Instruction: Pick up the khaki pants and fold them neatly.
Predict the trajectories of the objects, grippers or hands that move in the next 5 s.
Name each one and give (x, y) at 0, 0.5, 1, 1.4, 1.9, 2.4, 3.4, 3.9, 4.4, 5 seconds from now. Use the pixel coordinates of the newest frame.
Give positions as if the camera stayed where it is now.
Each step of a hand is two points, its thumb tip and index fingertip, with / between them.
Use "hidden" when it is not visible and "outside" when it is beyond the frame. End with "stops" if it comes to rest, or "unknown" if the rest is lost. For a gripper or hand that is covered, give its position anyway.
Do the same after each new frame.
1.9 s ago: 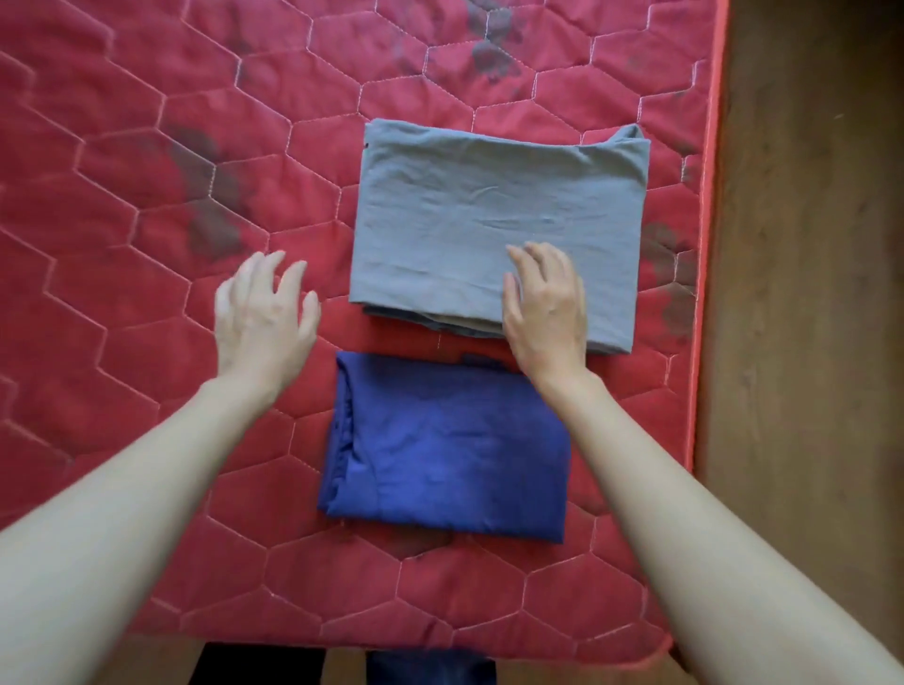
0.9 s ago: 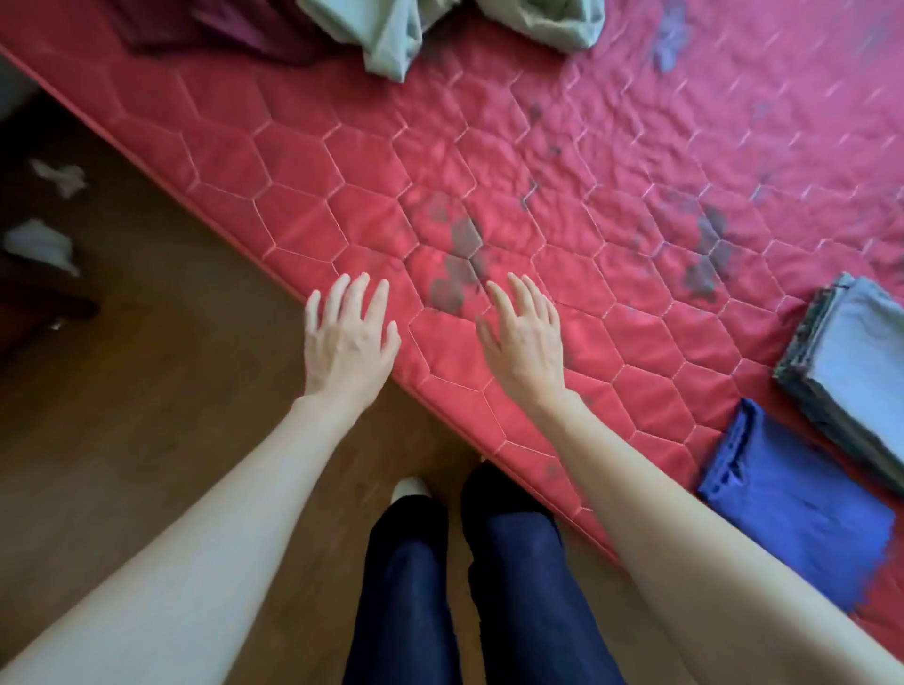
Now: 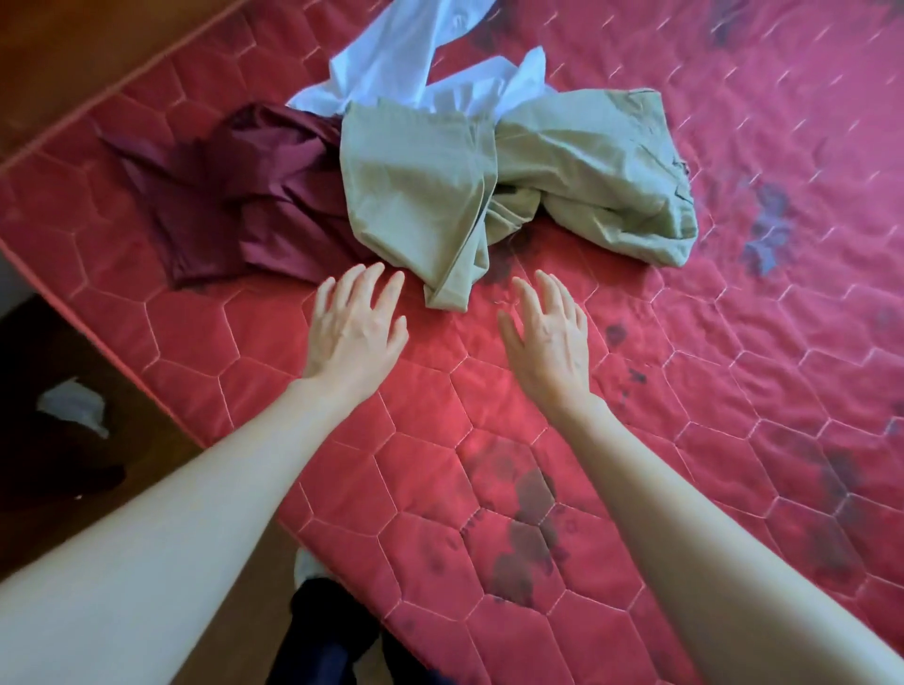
khaki pants: (501, 177) (501, 177) (494, 192) (499, 179) (522, 146) outside outside (635, 333) (532, 350) (523, 424)
left hand: (394, 320)/(388, 278) (415, 218)/(422, 183) (392, 144)/(355, 111) (367, 117)/(362, 107) (302, 32)/(282, 2) unknown
right hand: (509, 311)/(522, 282) (475, 259)/(498, 236) (453, 198)/(492, 187) (454, 182)/(467, 172) (674, 123)/(699, 109) unknown

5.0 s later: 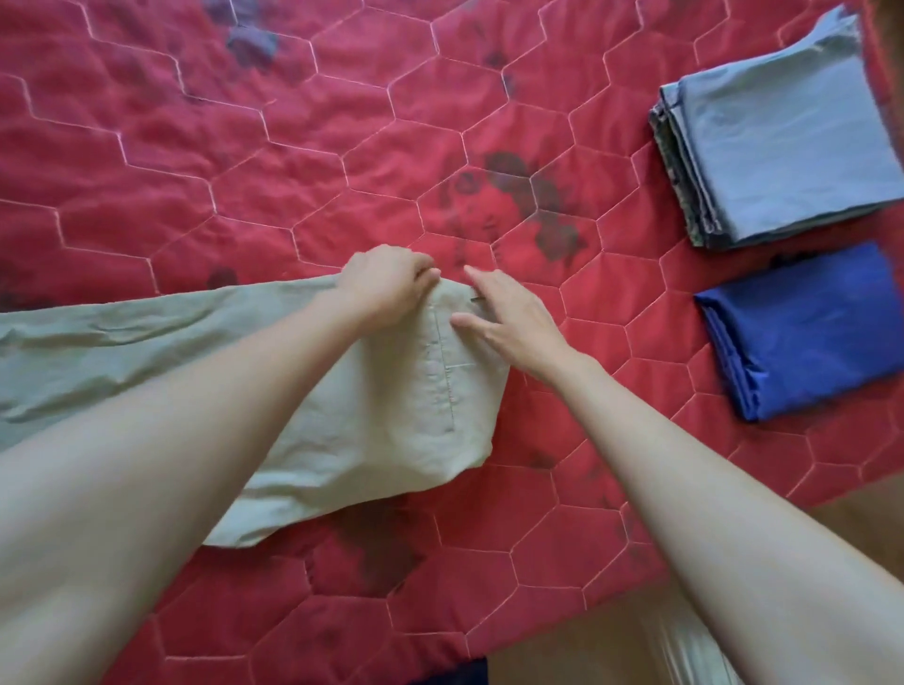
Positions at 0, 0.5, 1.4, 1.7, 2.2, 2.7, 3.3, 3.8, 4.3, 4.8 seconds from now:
khaki pants: (290, 424) (276, 462) (265, 536) (152, 655) hidden hidden hidden hidden hidden hidden
left hand: (433, 263)/(424, 272) (423, 334)/(404, 323) (374, 439)/(404, 409) (314, 347)/(278, 334) unknown
right hand: (453, 314)/(467, 269) (519, 442)/(510, 435) (426, 642)/(444, 675) outside unknown

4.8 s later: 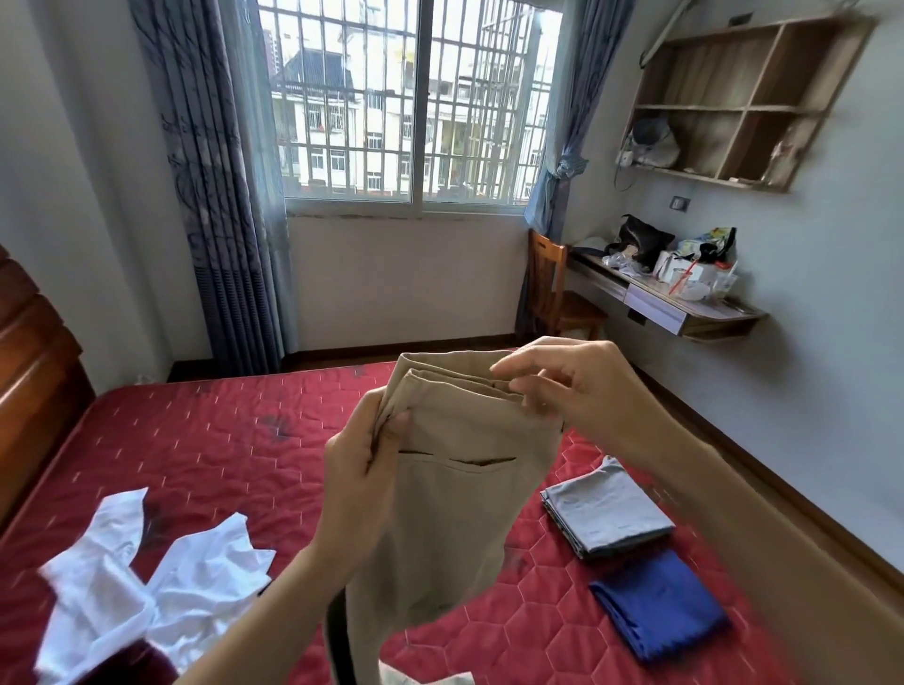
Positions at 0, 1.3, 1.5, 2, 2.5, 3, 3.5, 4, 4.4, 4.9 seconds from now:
khaki pants: (441, 508) (453, 479) (452, 476) (451, 448) (538, 452) (546, 621) (436, 663) (406, 584) (396, 585) (395, 595)
left hand: (403, 405)/(417, 416) (392, 331)/(379, 340) (398, 323)/(385, 337) (405, 361)/(383, 324) (429, 516)/(422, 526) outside (392, 677)/(396, 671) (362, 580)/(367, 575) (371, 559)/(356, 548) (375, 568)/(358, 551)
right hand: (510, 382)/(492, 370) (510, 306)/(500, 304) (482, 263)/(488, 229) (471, 243)/(489, 243) (662, 162)/(672, 166) (627, 351)/(625, 344) (449, 490)/(455, 492) (389, 443)/(394, 439) (379, 487)/(381, 473) (391, 471)/(392, 459)

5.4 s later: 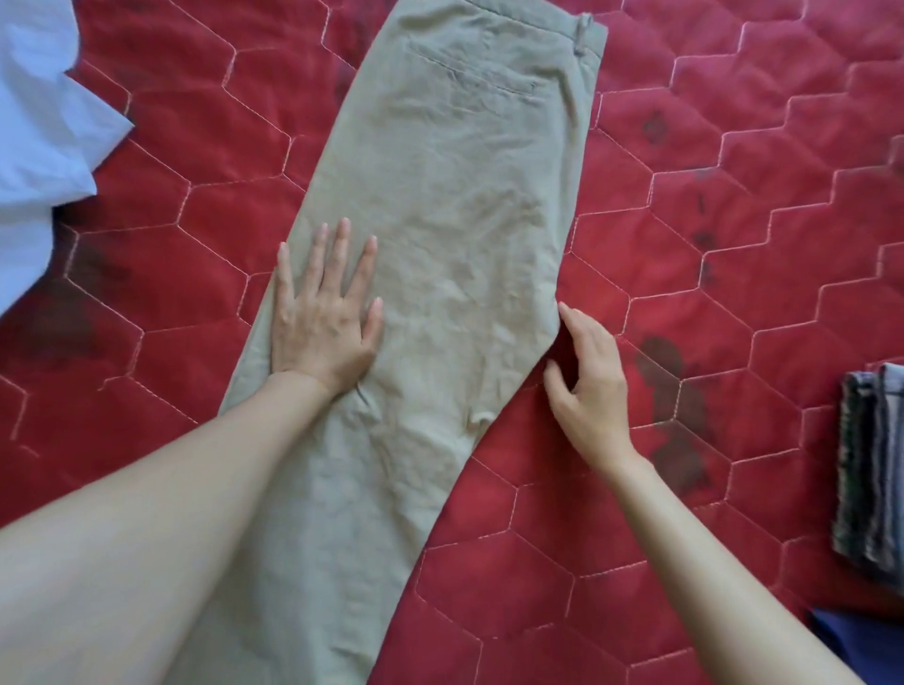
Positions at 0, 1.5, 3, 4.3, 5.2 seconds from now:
left hand: (375, 299)/(368, 236) (374, 297)/(374, 238) (373, 300)/(374, 244) (231, 547)/(232, 478) outside
right hand: (554, 365)/(562, 308) (584, 341)/(571, 312) (341, 142)/(334, 90) (296, 453)/(314, 396) outside

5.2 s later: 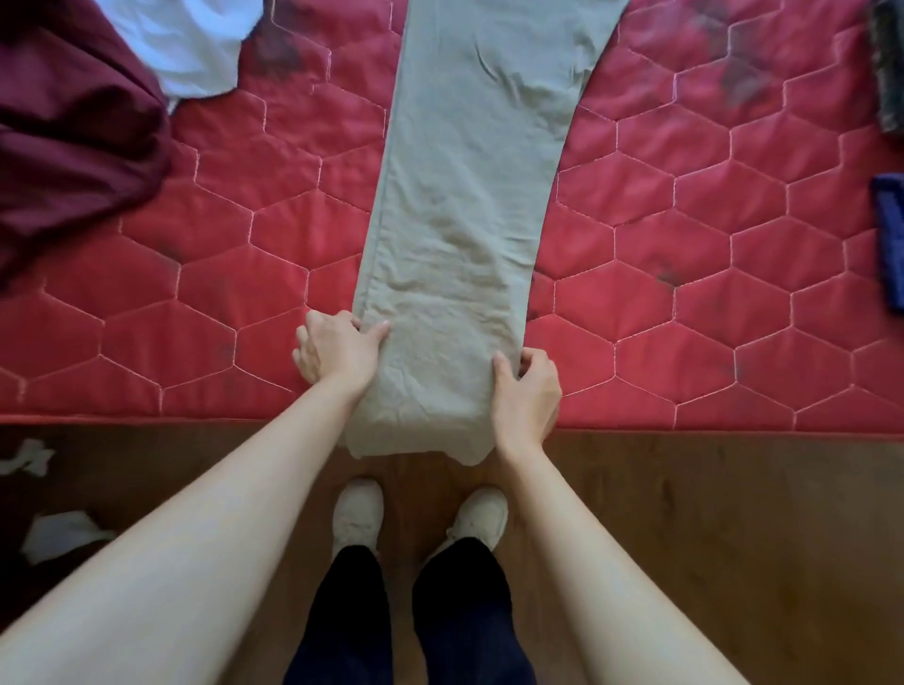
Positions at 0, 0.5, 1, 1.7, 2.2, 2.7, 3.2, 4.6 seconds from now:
khaki pants: (466, 184) (471, 205) (465, 236) (461, 238) (464, 238) (468, 231) (496, 78) (477, 178)
left hand: (383, 317)/(359, 326) (357, 331)/(352, 335) (340, 404)/(335, 403) (346, 377)/(339, 348) (334, 339)/(352, 325) (364, 345)/(383, 343) (416, 99)/(416, 112) (378, 306)/(376, 298)
right hand: (504, 351)/(514, 353) (490, 379)/(494, 383) (490, 427)/(487, 431) (493, 396)/(516, 377) (524, 366)/(485, 350) (483, 396)/(458, 387) (558, 93)/(547, 114) (515, 328)/(513, 333)

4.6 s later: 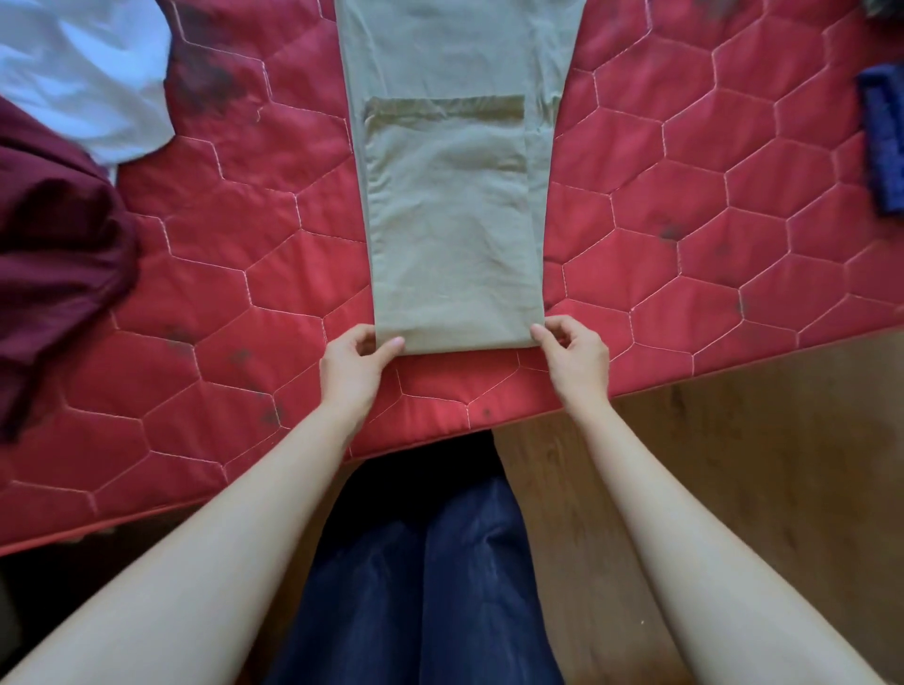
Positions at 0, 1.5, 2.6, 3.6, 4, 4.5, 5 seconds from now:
khaki pants: (455, 162) (454, 184) (444, 57) (476, 42) (457, 94) (444, 62) (444, 62)
left hand: (402, 340)/(399, 332) (403, 323)/(388, 278) (360, 258)/(356, 234) outside outside outside (406, 202)/(390, 159)
right hand: (536, 325)/(534, 328) (506, 303)/(527, 265) (576, 260)/(572, 238) outside outside outside (509, 179)/(519, 136)

